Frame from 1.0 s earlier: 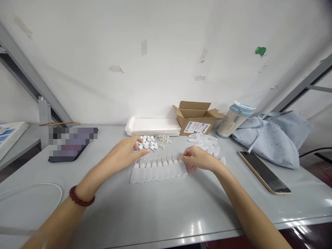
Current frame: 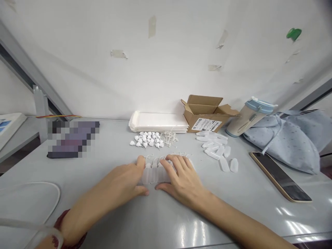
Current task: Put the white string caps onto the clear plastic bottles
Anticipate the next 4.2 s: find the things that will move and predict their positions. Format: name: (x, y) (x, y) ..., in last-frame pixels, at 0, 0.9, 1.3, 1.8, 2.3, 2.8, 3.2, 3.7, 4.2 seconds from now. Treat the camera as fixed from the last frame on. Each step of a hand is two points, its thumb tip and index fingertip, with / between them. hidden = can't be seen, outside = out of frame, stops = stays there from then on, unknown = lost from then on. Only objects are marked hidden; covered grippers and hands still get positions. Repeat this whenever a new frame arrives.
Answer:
row of capped clear plastic bottles: (156, 174) (155, 173) (166, 173) (169, 172) (169, 171) (168, 170) (168, 171) (165, 171) (164, 171)
left hand: (144, 186)/(140, 177) (147, 181)/(140, 174) (165, 182)/(155, 167) (173, 185)/(165, 166) (172, 180)/(163, 164) (173, 181)/(161, 159) (167, 182)/(158, 148) (162, 182)/(153, 149) (166, 182)/(160, 150)
right hand: (155, 187)/(160, 162) (153, 182)/(159, 166) (175, 185)/(176, 157) (179, 189)/(175, 154) (175, 185)/(173, 155) (175, 185)/(173, 155) (176, 187)/(174, 155) (175, 184)/(174, 157) (173, 184)/(171, 156)

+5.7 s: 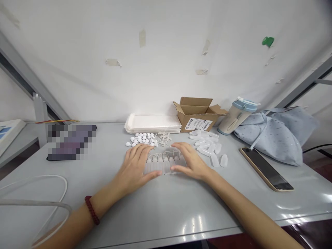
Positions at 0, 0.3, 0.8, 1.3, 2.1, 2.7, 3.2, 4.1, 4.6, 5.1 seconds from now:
clear plastic bottle: hidden hidden (201, 147) (197, 147) (178, 152) (169, 162) (170, 159) (174, 157) (174, 158) (176, 153)
white string cap: hidden hidden (165, 137) (162, 135) (140, 138) (164, 156) (167, 153) (173, 153) (174, 154) (174, 156)
left hand: (161, 171)/(154, 148) (153, 153)/(154, 148) (161, 141)/(161, 146) (160, 134)/(161, 139) (142, 139)/(144, 142) (161, 155)/(165, 160) (163, 156)/(168, 158) (165, 163)/(176, 159) (166, 164)/(176, 158) (168, 165)/(178, 160)
right hand: (171, 167)/(171, 147) (193, 145)/(190, 145) (210, 150)/(203, 146) (200, 151)/(196, 148) (178, 156)/(176, 149) (169, 170)/(168, 157) (171, 166)/(169, 150) (173, 163)/(174, 151) (173, 165)/(177, 154) (175, 162)/(180, 153)

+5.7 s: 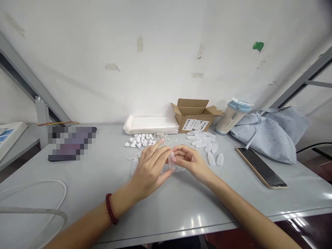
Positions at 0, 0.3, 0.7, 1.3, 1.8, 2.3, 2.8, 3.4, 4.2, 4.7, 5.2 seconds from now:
clear plastic bottle: (171, 160) (176, 161) (187, 161) stops
white string cap: (171, 151) hidden hidden hidden (182, 154) stops
white string cap: (130, 158) (130, 158) (130, 158) (130, 158) (130, 158) (130, 158) (132, 160) (129, 161) (129, 161) (131, 182) (130, 174)
left hand: (172, 166)/(174, 153) (177, 165)/(180, 153) (188, 166)/(188, 157) (186, 167)/(187, 159) (170, 156)/(170, 148) (128, 152)/(130, 153) (131, 160)/(131, 162) (132, 160)/(130, 163) (133, 158)/(129, 161) (124, 197)/(120, 195) (126, 185)/(120, 183)
right hand: (173, 159)/(172, 153) (178, 158)/(177, 156) (189, 156)/(189, 160) (189, 158)/(191, 163) (190, 154)/(192, 160) (199, 144)/(194, 145) stops

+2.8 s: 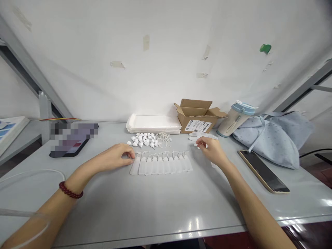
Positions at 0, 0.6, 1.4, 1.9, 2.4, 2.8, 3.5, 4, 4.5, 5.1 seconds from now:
clear plastic bottle: hidden hidden hidden hidden (199, 146) (201, 145) (202, 147) (182, 156) (176, 160) (175, 161)
white string cap: (133, 158) (131, 160) (131, 159) (133, 181) (133, 173) (143, 150) (150, 149) (159, 155) (166, 163) (164, 160)
left hand: (133, 159)/(133, 161) (134, 159)/(132, 162) (135, 157)/(131, 160) (127, 195)/(122, 193) (128, 183)/(122, 181) (140, 152)/(139, 157) (148, 150)/(145, 157) (156, 158)/(153, 166) (162, 164)/(159, 172) (160, 163)/(158, 171)
right hand: (202, 145)/(196, 146) (201, 146)/(196, 146) (202, 146)/(196, 146) (202, 145)/(197, 146) (202, 145)/(197, 146) (207, 146)/(199, 145) (207, 150)/(199, 147) (181, 155)/(174, 151) (177, 163)/(170, 157) (176, 163)/(171, 156)

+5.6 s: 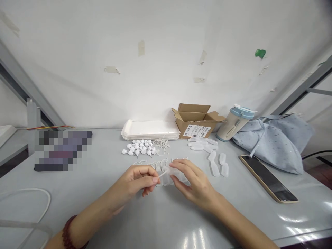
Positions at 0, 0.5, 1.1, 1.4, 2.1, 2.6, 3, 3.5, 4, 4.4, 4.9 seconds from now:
clear plastic bottle: (175, 172) (175, 172) (171, 172) (170, 174) (170, 177) (171, 179) (171, 178) (171, 180) (170, 178) (173, 172) (186, 158)
white string cap: (163, 174) (162, 174) (163, 172) (162, 170) (161, 175) (161, 176) (160, 173) (160, 174) (158, 172) (170, 158) (183, 146)
left hand: (159, 178)/(157, 187) (158, 177)/(155, 187) (161, 174)/(159, 183) (161, 178)/(162, 172) (163, 179)/(164, 175) (162, 180)/(164, 182) (162, 179)/(164, 175) (165, 180)/(165, 178) (162, 177)/(161, 178) (168, 179)/(170, 161) (187, 162)/(192, 154)
right hand: (175, 175)/(169, 166) (176, 175)/(169, 165) (176, 176)/(166, 168) (174, 177)/(166, 171) (173, 180)/(165, 173) (173, 183)/(165, 172) (172, 184)/(165, 174) (171, 185)/(165, 175) (168, 186)/(165, 174) (176, 172)/(171, 165) (192, 160)/(185, 157)

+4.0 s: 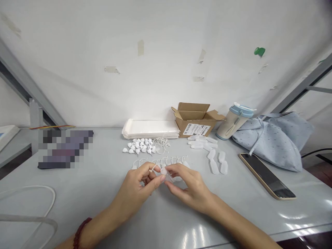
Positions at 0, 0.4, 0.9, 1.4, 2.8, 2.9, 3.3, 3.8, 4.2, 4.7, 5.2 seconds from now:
clear plastic bottle: (169, 176) (173, 170) (184, 156) (192, 164) (192, 165) (192, 165) (193, 168) (193, 168) (193, 168) (193, 168) hidden
white string cap: (158, 169) (170, 156) (182, 144) hidden hidden hidden (188, 159) (188, 159) (188, 159) hidden hidden
clear plastic bottle: hidden hidden hidden hidden hidden hidden (197, 147) (196, 146) (197, 148) (188, 152) (173, 172)
white string cap: hidden hidden hidden hidden hidden hidden hidden (164, 143) (166, 140) (153, 146) (159, 165)
left hand: (162, 175)/(160, 175) (167, 176)/(169, 158) (186, 160)/(191, 151) (195, 170)/(195, 161) (194, 175)/(194, 168) (198, 176)/(194, 167) (158, 145)/(160, 146) (154, 147)/(159, 149) (164, 140)/(167, 141) (155, 148)/(155, 147) (164, 167)/(164, 167)
right hand: (168, 183)/(165, 171) (176, 169)/(170, 162) (190, 158)/(184, 155) (199, 163)/(197, 166) (200, 167)/(195, 168) (200, 167)/(196, 168) (200, 148)/(196, 148) (200, 149)/(194, 146) (200, 150)/(195, 147) (187, 153)/(186, 150) (169, 179)/(169, 172)

